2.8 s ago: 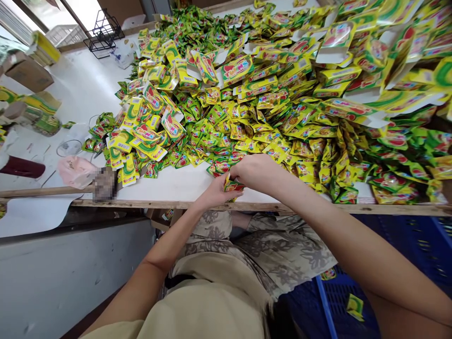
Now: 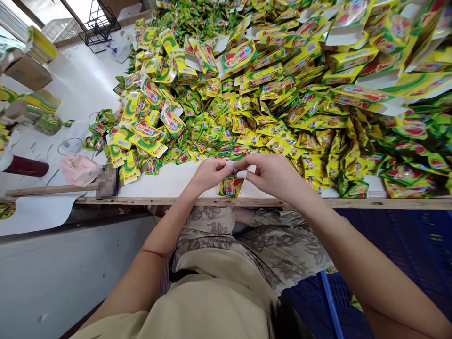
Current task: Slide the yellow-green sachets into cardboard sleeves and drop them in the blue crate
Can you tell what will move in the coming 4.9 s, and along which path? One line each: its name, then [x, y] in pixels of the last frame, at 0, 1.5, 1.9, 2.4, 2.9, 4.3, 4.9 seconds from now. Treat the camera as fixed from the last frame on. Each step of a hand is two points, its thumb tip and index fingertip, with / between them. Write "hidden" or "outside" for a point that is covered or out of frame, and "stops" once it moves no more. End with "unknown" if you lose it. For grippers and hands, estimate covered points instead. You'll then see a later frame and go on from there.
yellow-green cardboard sleeve: [230, 183] [235, 180] [236, 183] [235, 183] [235, 181] hidden [446, 244]
left hand: [234, 167]/[220, 176] [235, 168]/[229, 167] [236, 176]/[233, 172] [237, 169]/[233, 170] [236, 167]/[232, 169] [208, 169]/[205, 170] [223, 174]/[219, 171]
right hand: [245, 172]/[233, 169] [238, 169]/[244, 169] stops

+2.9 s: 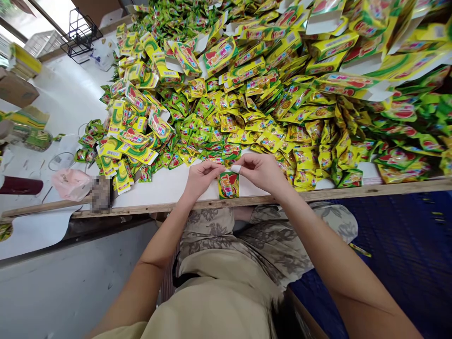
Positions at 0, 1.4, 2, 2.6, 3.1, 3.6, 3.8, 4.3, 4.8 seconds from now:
yellow-green cardboard sleeve: [228, 182] hidden [446, 227] [427, 225] hidden hidden hidden hidden hidden
bunch of green and yellow sachets: hidden hidden hidden hidden hidden [226, 158] [232, 166] [208, 169] [200, 171]
left hand: [227, 169]/[224, 170] [200, 172]/[198, 173] [215, 176]/[211, 173] [222, 178]/[220, 175] [204, 170]/[204, 167] [171, 155]/[172, 145] [179, 159]/[179, 154] [215, 165]/[210, 171] [194, 162]/[197, 167]

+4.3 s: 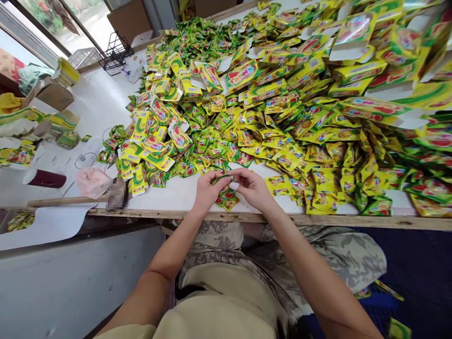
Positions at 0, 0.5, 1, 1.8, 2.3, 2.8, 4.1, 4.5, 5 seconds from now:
bunch of green and yellow sachets: [224, 180] [216, 181] [217, 178] [227, 185] [229, 178] [250, 181] [251, 183] [253, 184] [255, 190]
left hand: [232, 176]/[225, 182] [212, 172]/[213, 177] [227, 182]/[217, 177] [237, 187]/[228, 181] [236, 187]/[225, 180] [253, 189]/[237, 178] [243, 188]/[232, 177] [245, 192]/[231, 178] [258, 195]/[245, 179]
right hand: [230, 184]/[226, 177] [254, 155]/[252, 156] [259, 163]/[260, 163] [250, 173]/[254, 171] [243, 186]/[249, 184] [260, 187]/[270, 184] [266, 195]/[278, 197] [260, 204]/[267, 185] [258, 191]/[264, 187]

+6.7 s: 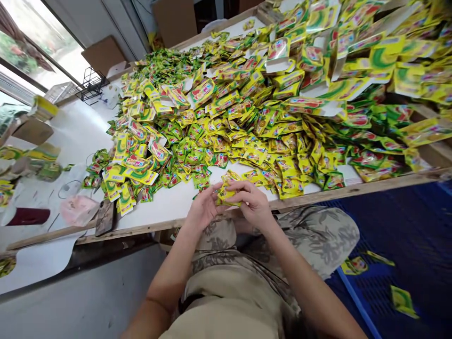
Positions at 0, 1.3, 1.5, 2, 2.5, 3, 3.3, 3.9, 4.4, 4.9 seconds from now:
yellow-green cardboard sleeve: [158, 152] [150, 155] [156, 150] [202, 176] [213, 191] [214, 195] [219, 196] [220, 190] [223, 190] [219, 195]
bunch of green and yellow sachets: [227, 194] [238, 191] [234, 194] [240, 175] [247, 181] [244, 185] [233, 180] [227, 178] hidden hidden
left hand: [218, 189]/[223, 185] [169, 160]/[154, 154] [170, 154]/[147, 144] [198, 189]/[190, 173] [212, 202]/[214, 184] [217, 205]/[211, 188] [219, 208]/[216, 187] [230, 201]/[214, 182] [230, 198]/[223, 189] [228, 198]/[223, 189]
right hand: [238, 198]/[227, 204] [228, 193]/[234, 187] [227, 196]/[229, 190] [231, 179]/[235, 175] [241, 182]/[245, 178] [239, 189]/[240, 184] [235, 185]/[230, 178] [235, 181]/[223, 172] [233, 182]/[226, 182] [233, 184]/[219, 187]

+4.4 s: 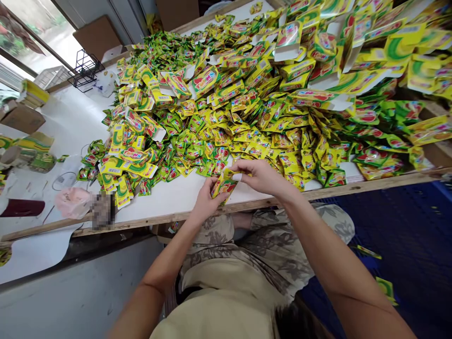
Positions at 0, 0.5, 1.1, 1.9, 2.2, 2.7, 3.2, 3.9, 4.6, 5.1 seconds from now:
yellow-green cardboard sleeve: [141, 169] [141, 169] [141, 169] [141, 169] [141, 169] [141, 169] [141, 169] [141, 169] [143, 172] [172, 177]
left hand: [229, 193]/[222, 184] [228, 193]/[223, 184] [231, 190]/[229, 178] [219, 180]/[219, 177] [223, 186]/[219, 182] [222, 183]/[222, 180] [223, 189]/[223, 185] [233, 195]/[229, 187] [145, 180]/[149, 169] [206, 183]/[207, 175]
right hand: [233, 177]/[227, 177] [233, 179]/[219, 182] [227, 174]/[228, 176] [225, 177]/[223, 176] [227, 183]/[225, 182] [227, 181]/[228, 181] [229, 185]/[225, 185] [230, 188]/[230, 183] unknown

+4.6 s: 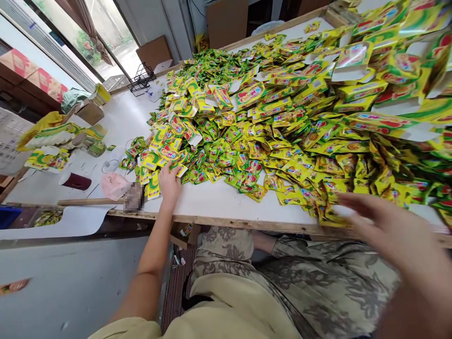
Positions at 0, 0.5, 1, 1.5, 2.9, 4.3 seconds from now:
yellow-green cardboard sleeve: [174, 169] [201, 178] [207, 181] [207, 181] [219, 180] [258, 198]
bunch of green and yellow sachets: hidden [271, 179] [278, 194] [277, 183] hidden hidden
left hand: [177, 176]/[181, 167] [234, 191]/[237, 183] [253, 201]/[251, 187] [268, 188]/[258, 188] [219, 189]/[218, 178] [263, 200]/[259, 188]

